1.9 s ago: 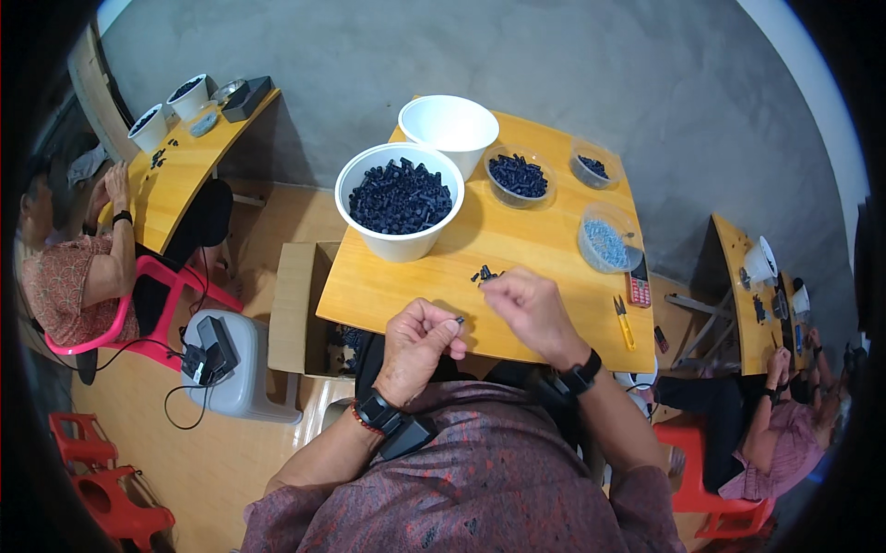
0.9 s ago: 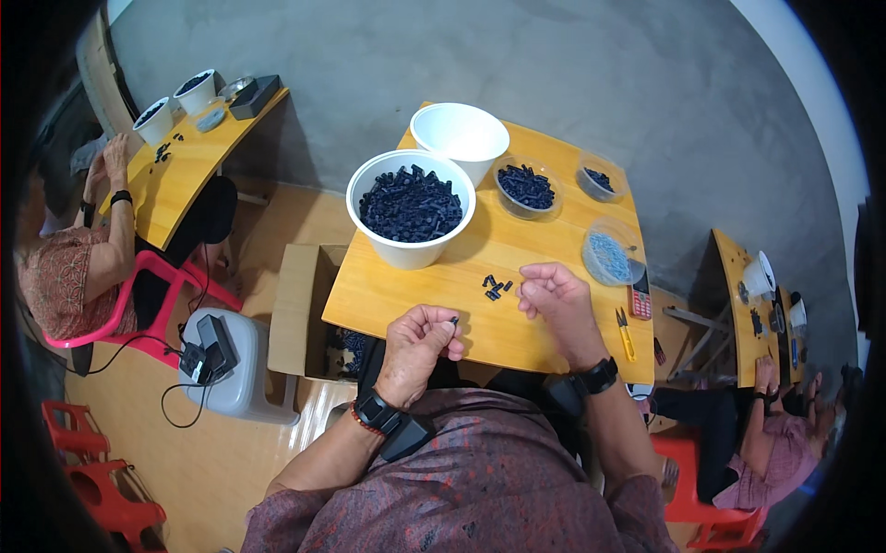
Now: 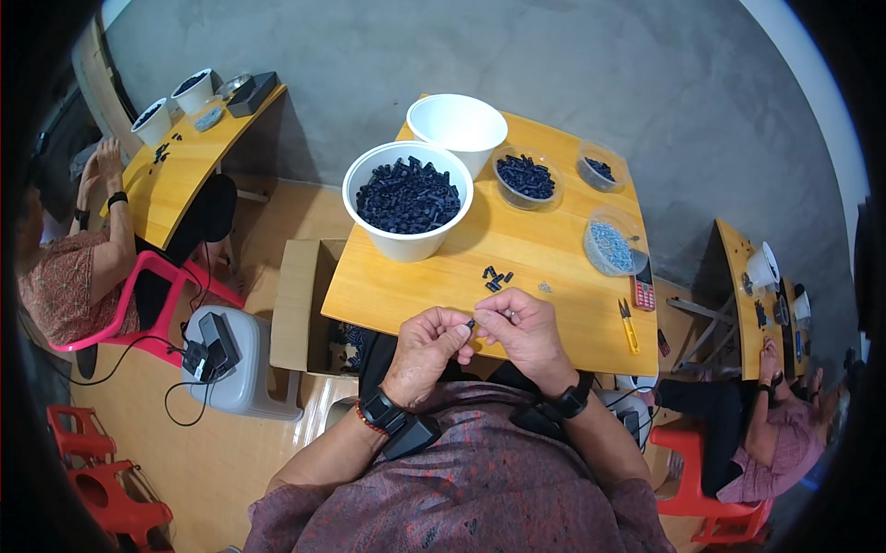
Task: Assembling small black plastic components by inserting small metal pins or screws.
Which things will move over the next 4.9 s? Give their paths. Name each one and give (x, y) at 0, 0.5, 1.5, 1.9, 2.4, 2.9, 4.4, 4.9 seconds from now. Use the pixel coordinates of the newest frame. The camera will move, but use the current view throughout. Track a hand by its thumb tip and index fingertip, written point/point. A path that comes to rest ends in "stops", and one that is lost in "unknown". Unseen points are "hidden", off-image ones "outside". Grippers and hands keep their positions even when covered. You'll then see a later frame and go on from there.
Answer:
small black plastic sleeve: (469, 324) (466, 323) (471, 334) (388, 305) (302, 271) hidden hidden hidden
small black plastic insert: (475, 321) (470, 322) (476, 338) (392, 306) (303, 268) hidden hidden hidden
small black plastic sleeve: hidden hidden hidden hidden hidden (487, 312) (461, 322) (461, 324)
left hand: (466, 327)/(469, 324) (463, 326)/(466, 325) (461, 327)/(469, 336) (456, 327)/(461, 335) (315, 275)/(310, 277) (314, 280)/(295, 276) (464, 330)/(455, 325) (463, 330)/(456, 327)
right hand: (479, 314)/(480, 310) (474, 314)/(476, 318) (467, 343)/(471, 329) (458, 347)/(467, 334) (499, 298)/(495, 288) (497, 314)/(494, 307) (566, 294)/(565, 288) (555, 288)/(555, 286)

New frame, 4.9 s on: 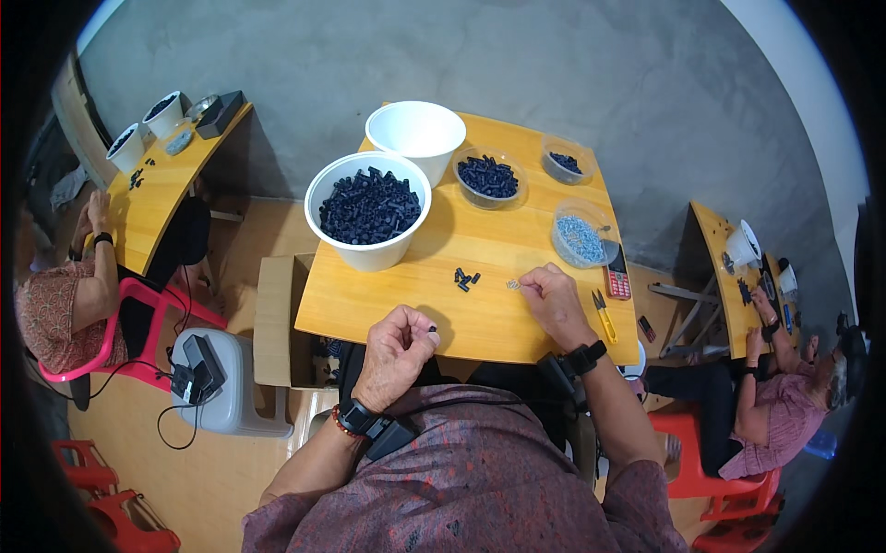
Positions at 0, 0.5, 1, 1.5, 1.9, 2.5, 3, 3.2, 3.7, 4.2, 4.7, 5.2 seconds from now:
small black plastic sleeve: (432, 329) (438, 327) (445, 331) (445, 332) (444, 332) (430, 320) (416, 314) (416, 312) (414, 311) (424, 317) (430, 322) (416, 319)
tiny light blue pin: hidden (517, 288) (452, 328) (448, 332) (449, 332) (433, 318) (418, 312) (419, 312) (417, 309) (428, 317) hidden hidden
small black plastic insert: hidden hidden hidden hidden hidden hidden (454, 282) (442, 299) (438, 306) (438, 316) (434, 319) (420, 315)
left hand: (434, 335)/(427, 332) (437, 333)/(439, 329) (445, 339)/(443, 332) (443, 339)/(441, 336) (443, 337)/(440, 337) (432, 329)/(428, 329) (418, 318)/(414, 320) (418, 317)/(414, 320) (416, 316)/(413, 316) (424, 323)/(423, 320) (432, 327)/(431, 325) (415, 323)/(413, 322)
right hand: (526, 285)/(526, 283) (524, 294)/(520, 290) (463, 332)/(461, 325) (460, 334)/(455, 328) (459, 334)/(458, 331) (467, 302)/(466, 300) (460, 285)/(461, 283) (451, 303)/(450, 299) (451, 313)/(449, 306) (446, 317)/(444, 313) (443, 320)/(439, 314) (513, 235)/(508, 211)

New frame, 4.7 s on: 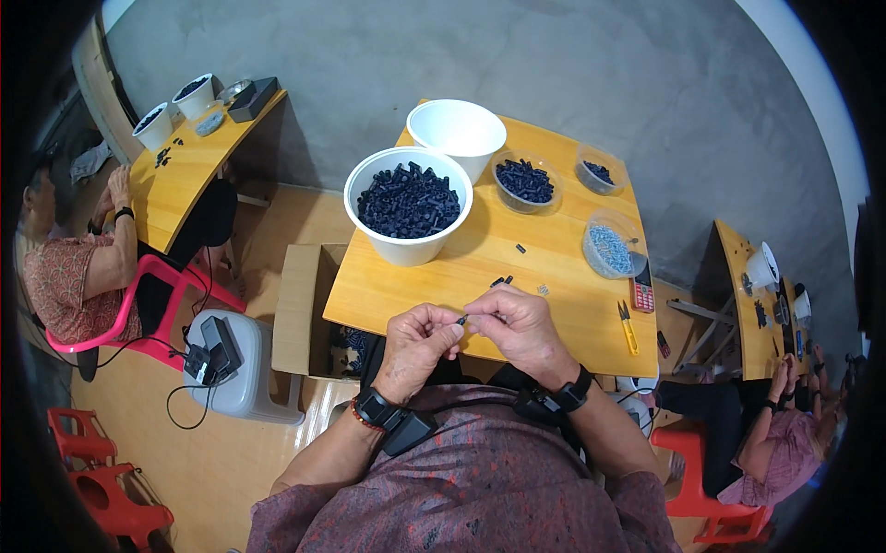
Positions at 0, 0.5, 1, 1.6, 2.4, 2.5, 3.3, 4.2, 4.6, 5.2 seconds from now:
clear tub of light blue pins: (612, 245) (612, 245) (612, 245) (612, 245) (611, 241) (612, 241) (583, 228) stops
small black plastic sleeve: (460, 321) (445, 317) (448, 314) (446, 315) (448, 314) (449, 314) (449, 318) (467, 328) (467, 335) (474, 332)
small black plastic insert: (464, 318) (450, 313) (451, 310) (450, 311) (450, 310) (451, 310) (452, 313) (470, 325) (474, 329) (478, 335)
small black plastic piece: (521, 249) (521, 249) (522, 260) (524, 274) hidden hidden hidden hidden hidden hidden
left hand: (461, 326)/(460, 324) (444, 322)/(442, 320) (445, 321)/(443, 320) (444, 320)/(442, 318) (445, 320)/(442, 318) (445, 320)/(442, 318) (447, 322)/(445, 319) (458, 332)/(459, 331) (459, 337)/(462, 336) (463, 333)/(468, 335)
right hand: (473, 320)/(469, 313) (544, 240)/(541, 217) (526, 266)/(518, 261) (515, 287)/(506, 276) (597, 265)/(594, 249) (597, 265)/(592, 249) (567, 279)/(562, 260) (474, 334)/(471, 322) (476, 337)/(474, 332) (471, 347)/(473, 328)

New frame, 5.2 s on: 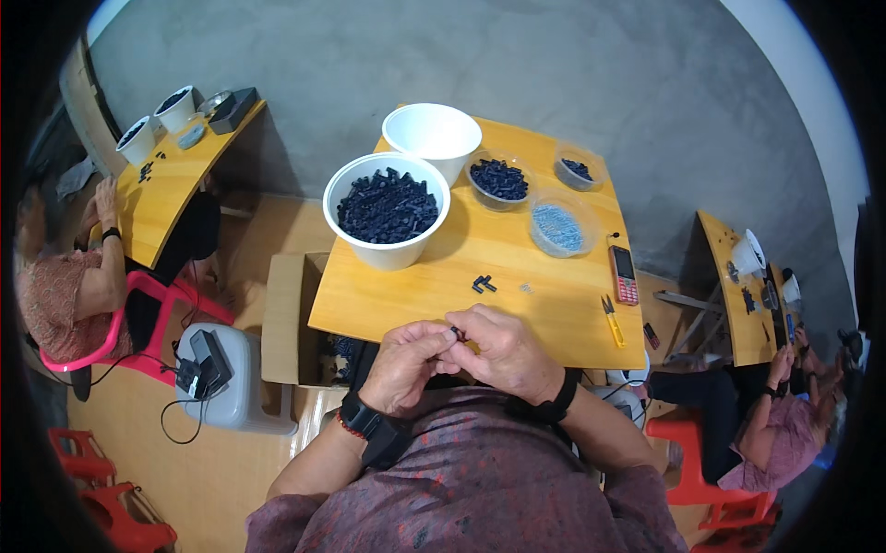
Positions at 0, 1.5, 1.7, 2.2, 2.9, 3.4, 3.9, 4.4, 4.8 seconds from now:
small clear tub of black parts: (579, 167) (579, 167) (579, 167) (581, 167) (606, 206) (610, 219) stops
small black plastic sleeve: (457, 333) (291, 310) hidden hidden hidden hidden (291, 361) hidden hidden
small black plastic insert: (461, 336) (292, 307) hidden hidden hidden hidden (292, 358) hidden hidden
left hand: (446, 335)/(452, 336) (290, 310)/(294, 313) (291, 314)/(302, 307) (295, 326)/(304, 324) (303, 337)/(309, 337) (287, 344)/(284, 345) (291, 361)/(292, 362) (280, 337)/(273, 336) (398, 225)/(394, 197)
right hand: (455, 347)/(455, 329) (580, 255)/(573, 250) (583, 251)/(573, 244) (605, 199)/(600, 182) (610, 234)/(610, 236) (607, 244)/(605, 230) (540, 303)/(535, 286) (514, 330)/(510, 316) (526, 336)/(524, 322)

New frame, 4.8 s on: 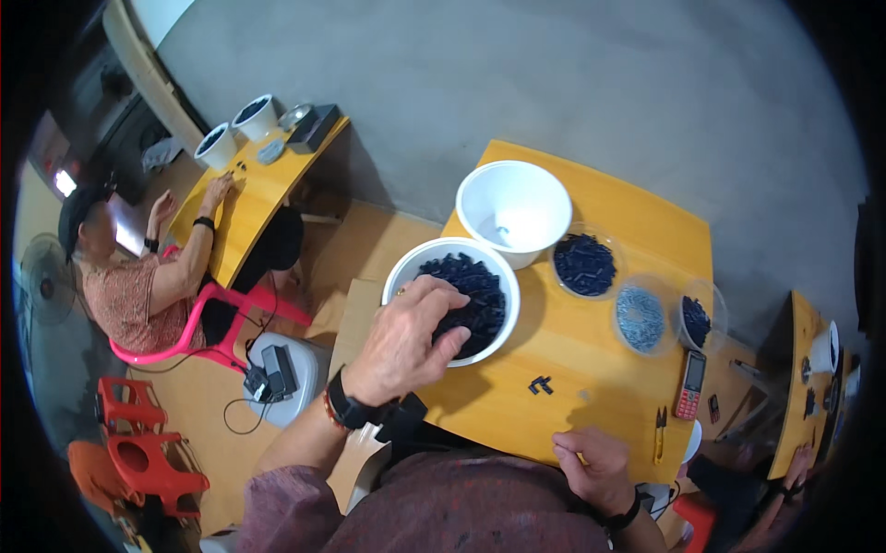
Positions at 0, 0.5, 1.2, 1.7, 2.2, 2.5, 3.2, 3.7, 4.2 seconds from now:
handful of black plastic parts: hidden hidden (447, 291) (442, 309) (441, 301) (442, 301) (447, 315) (509, 387) (519, 371)
left hand: (455, 334)/(454, 303) (443, 330)/(453, 286) (464, 307)/(466, 297) (467, 278)/(469, 283) (462, 274)/(466, 277) (464, 278)/(469, 278) (463, 284)/(476, 281) (532, 361)/(543, 358) (532, 361)/(534, 359)
right hand: (560, 450)/(561, 440) (564, 453)/(569, 443) (568, 451)/(573, 441) (565, 448)/(570, 438) (563, 446)/(564, 437) (560, 438)/(562, 425) (470, 393)/(488, 343) (534, 409)/(538, 385) (534, 383)/(547, 352)

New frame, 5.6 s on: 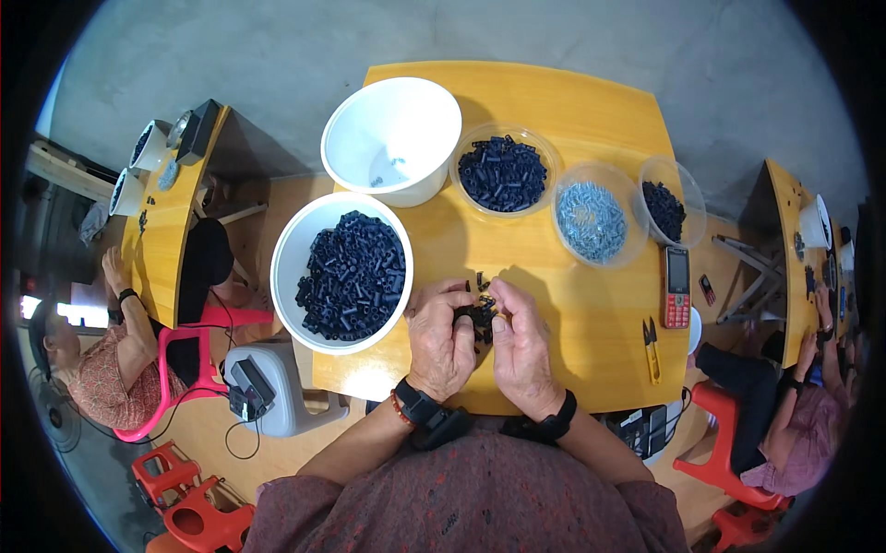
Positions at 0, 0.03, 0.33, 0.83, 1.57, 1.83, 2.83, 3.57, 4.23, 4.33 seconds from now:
left hand: (466, 322)/(471, 302) (465, 322)/(468, 299) (470, 317)/(467, 273) (458, 325)/(464, 272) (447, 343)/(454, 301) (464, 346)/(455, 294) (480, 359)/(445, 296) (470, 364)/(434, 297) (467, 371)/(437, 306) (462, 370)/(431, 307)
right hand: (500, 319)/(500, 284) (502, 319)/(501, 284) (501, 319)/(502, 281) (499, 323)/(491, 287) (488, 336)/(470, 321) (482, 338)/(469, 311) (516, 318)/(506, 283) (516, 310)/(507, 279) (495, 329)/(490, 295) (531, 318)/(533, 278)

